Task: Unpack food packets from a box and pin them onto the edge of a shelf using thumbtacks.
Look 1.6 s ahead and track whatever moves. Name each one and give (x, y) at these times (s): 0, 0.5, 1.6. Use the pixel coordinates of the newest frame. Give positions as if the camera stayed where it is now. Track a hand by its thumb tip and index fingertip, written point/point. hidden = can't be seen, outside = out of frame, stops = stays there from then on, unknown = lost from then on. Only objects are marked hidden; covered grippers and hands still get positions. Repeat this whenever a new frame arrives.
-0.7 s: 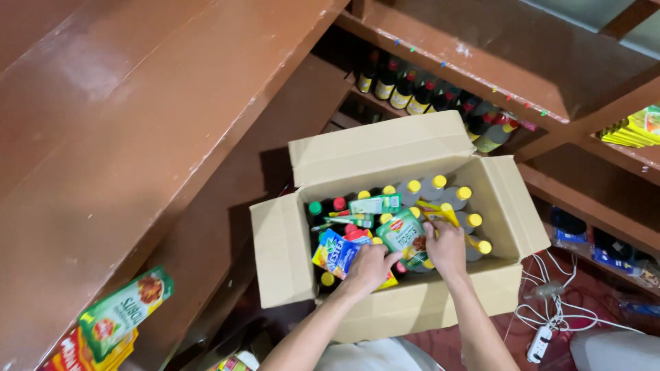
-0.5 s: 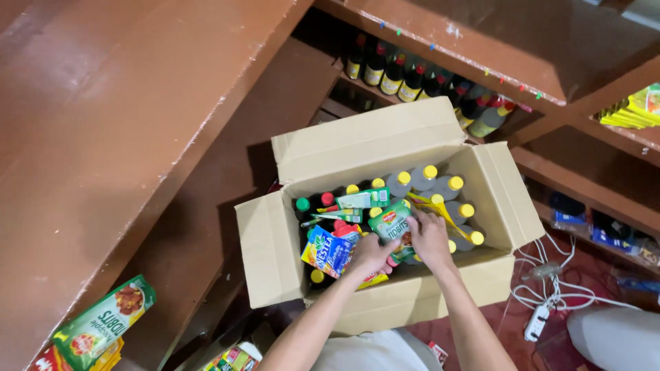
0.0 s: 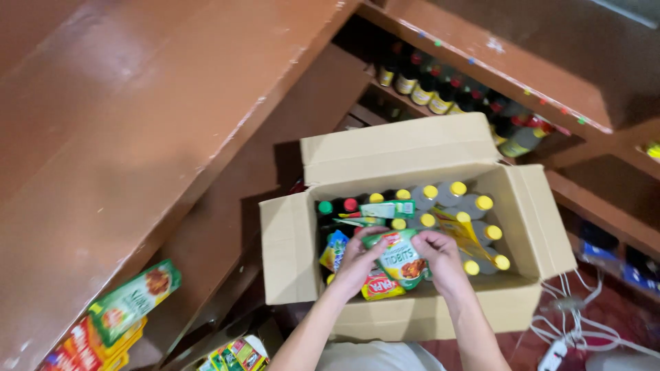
green Del Monte pineapple tidbits pouch: (400, 258) (207, 333) outside
left hand: (388, 242)/(389, 231) (178, 342)/(188, 304) outside
right hand: (415, 239)/(412, 245) (201, 306)/(212, 314) outside

